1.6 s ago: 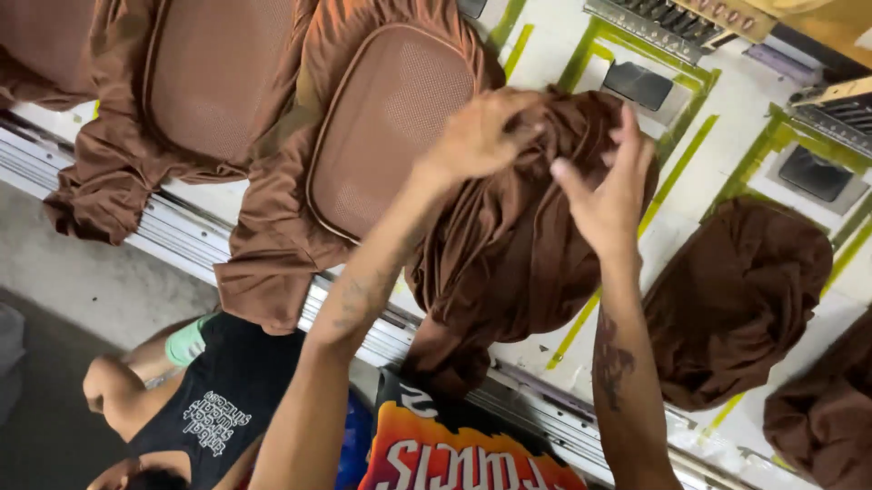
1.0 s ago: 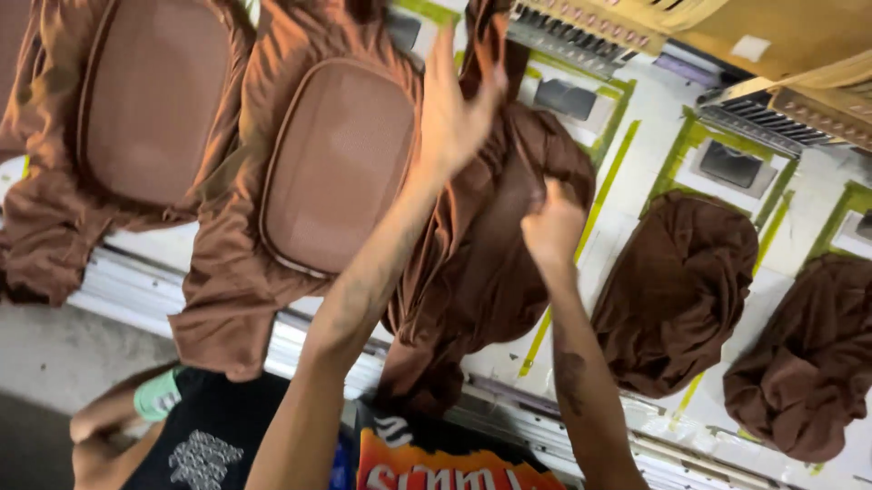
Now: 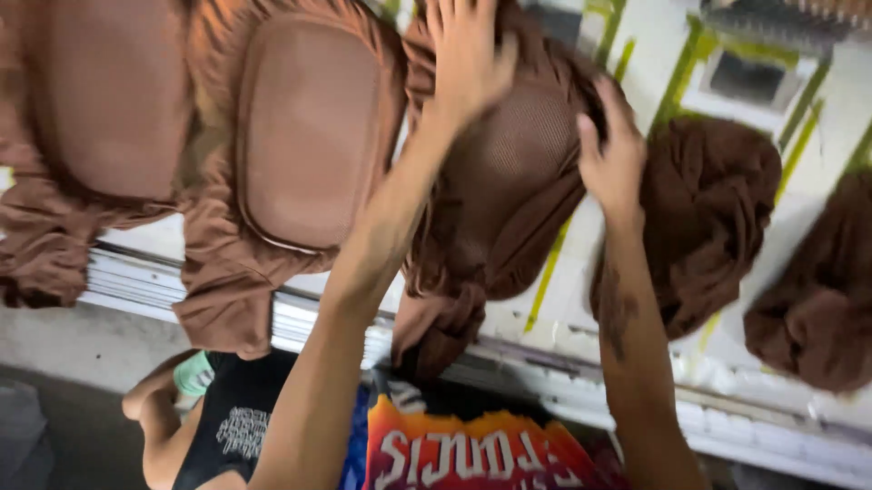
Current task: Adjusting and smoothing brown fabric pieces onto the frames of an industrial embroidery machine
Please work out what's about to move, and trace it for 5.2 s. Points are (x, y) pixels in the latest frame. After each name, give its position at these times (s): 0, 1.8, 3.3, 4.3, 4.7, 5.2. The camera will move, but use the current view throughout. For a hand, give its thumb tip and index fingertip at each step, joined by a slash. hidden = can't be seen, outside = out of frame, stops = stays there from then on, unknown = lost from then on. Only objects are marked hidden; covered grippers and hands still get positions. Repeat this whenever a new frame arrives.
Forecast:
brown shirt on embroidery hoop: (497, 170) (453, 178) (488, 161) (483, 134) (475, 159) (489, 170)
left hand: (510, 38)/outside (416, 266)/(416, 273) outside outside (546, 84)/(602, 78) (548, 115)/(573, 114)
right hand: (585, 116)/(600, 81) (402, 55)/(421, 69) (522, 23)/(536, 19) (555, 34)/(589, 31) (552, 175)/(552, 166) (517, 267)/(537, 253)

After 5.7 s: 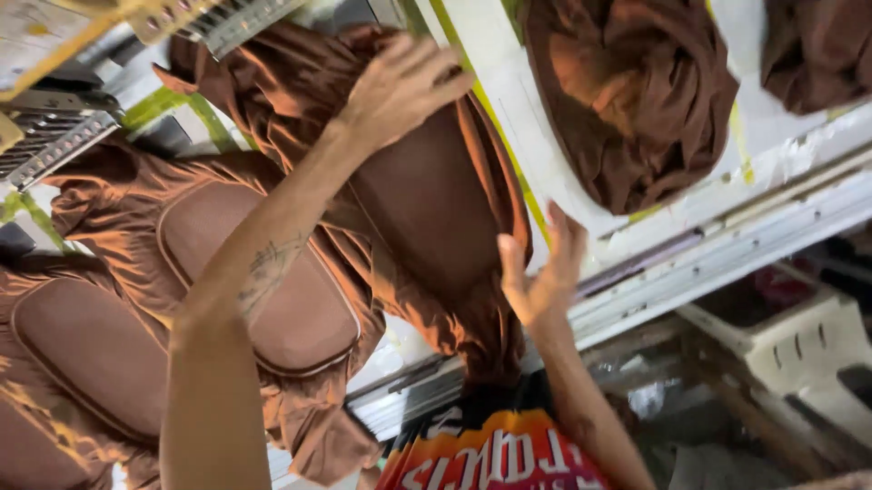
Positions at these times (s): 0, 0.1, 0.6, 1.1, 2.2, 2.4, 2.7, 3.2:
left hand: (449, 85)/(466, 63) (451, 106)/(475, 92) (488, 89)/(478, 84) (498, 128)/(498, 114) (552, 289)/(545, 262) (569, 295)/(566, 286) (415, 108)/(417, 63) (414, 17)/(395, 14)
right hand: (499, 235)/(542, 202) (469, 215)/(512, 175) (516, 180)/(508, 162) (518, 165)/(515, 157) (567, 229)/(540, 237) (571, 227)/(540, 233) (467, 115)/(437, 89) (485, 66)/(446, 54)

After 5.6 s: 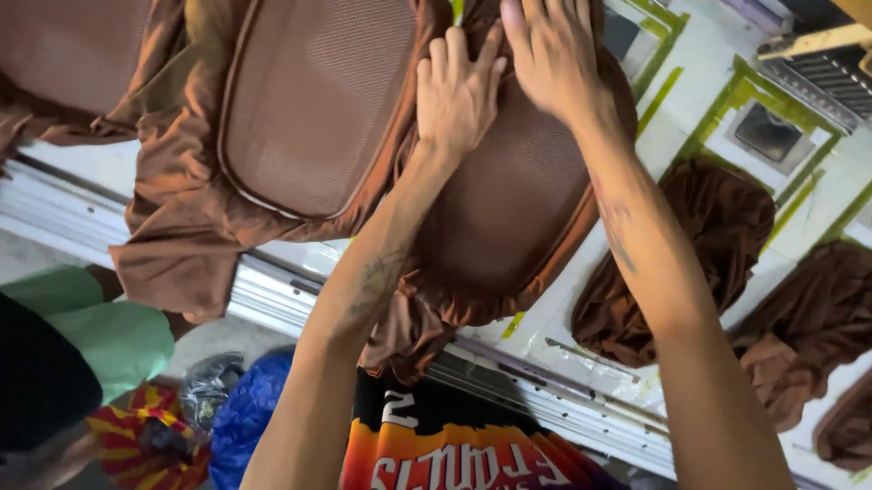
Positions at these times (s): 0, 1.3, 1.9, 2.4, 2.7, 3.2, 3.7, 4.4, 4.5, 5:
brown shirt on embroidery hoop: (511, 184) (500, 186) (496, 178) (495, 174) (487, 180) stops
brown shirt on embroidery hoop: (685, 256) (685, 256) (685, 256) (685, 256) (685, 256) (675, 270) (652, 270) (669, 279) (680, 286) (662, 294)
left hand: (502, 63)/(495, 24) (511, 261)/(523, 236) (634, 94)/(626, 93) (642, 93)/(654, 71) (620, 248)/(618, 192) (671, 351)/(663, 301) (535, 348)/(538, 335) (574, 374)/(555, 365) (630, 397)/(605, 362) (597, 390)/(586, 367)
right hand: (501, 34)/outside (601, 167)/(624, 146) (645, 122)/(636, 134) (626, 116)/(650, 137) (717, 268)/(721, 263) (685, 336)/(694, 317) (677, 328)/(679, 319) (697, 324)/(729, 308) (704, 347)/(729, 327) (683, 327)/(679, 318)

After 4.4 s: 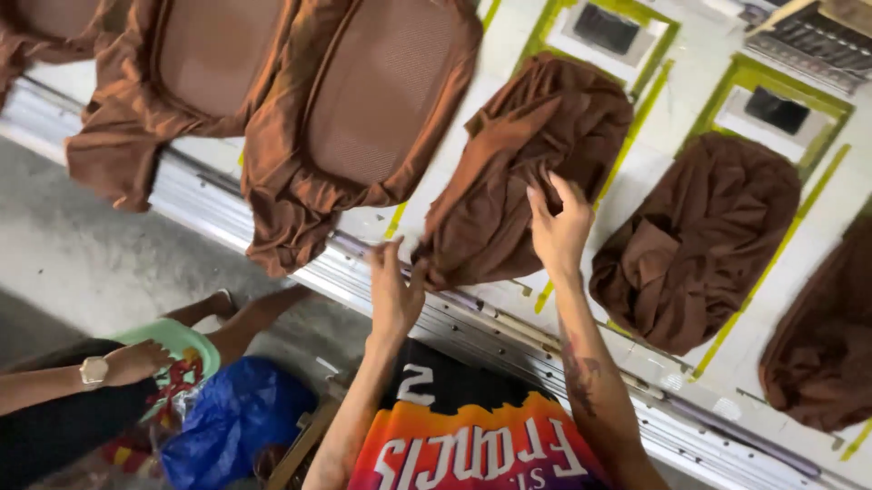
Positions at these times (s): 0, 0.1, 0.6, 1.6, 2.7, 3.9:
brown shirt on embroidery hoop: (529, 170) (523, 162) (511, 175) (499, 172) (494, 195) (513, 184)
left hand: (429, 255)/(413, 249) (469, 263)/(441, 226) (401, 220)/(407, 215) (376, 183)/(383, 186) (423, 356)/(429, 345) (383, 223)/(385, 215)
right hand: (527, 184)/(555, 165) (511, 185)/(528, 161) (520, 194)/(514, 183) (460, 187)/(458, 159) (574, 180)/(572, 111) (550, 258)/(565, 257)

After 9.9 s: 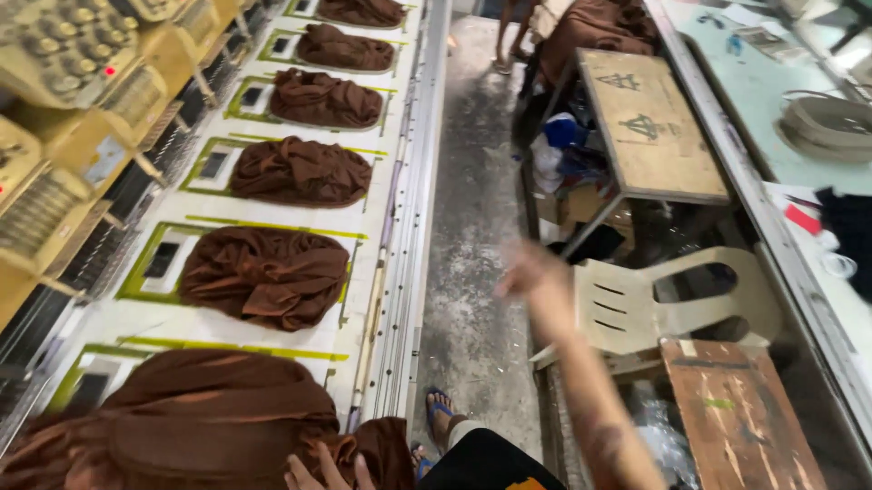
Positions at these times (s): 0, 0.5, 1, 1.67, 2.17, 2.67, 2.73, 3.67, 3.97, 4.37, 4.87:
brown shirt on embroidery hoop: (211, 429) (198, 440) (190, 453) (237, 408) (214, 430) (218, 424) (220, 425) (200, 410) (196, 415) (211, 406) (207, 410)
left hand: (358, 456)/(318, 450) (351, 468)/(340, 455) outside (413, 414)/(396, 393) (409, 485)/(386, 468) (213, 468)/(202, 415) (171, 454)/(157, 404) (135, 368)/(144, 360) (126, 357)/(130, 342) (207, 356)/(200, 349) (231, 349)/(217, 330)
right hand: (508, 272)/(493, 263) (368, 452)/(349, 437) (357, 457)/(339, 436) (439, 409)/(421, 395) (391, 481)/(358, 450) (318, 421)/(312, 381) (317, 418)/(312, 378) (277, 357)/(277, 351) (250, 371)/(255, 352) (274, 343)/(251, 332) (243, 344)/(244, 343)

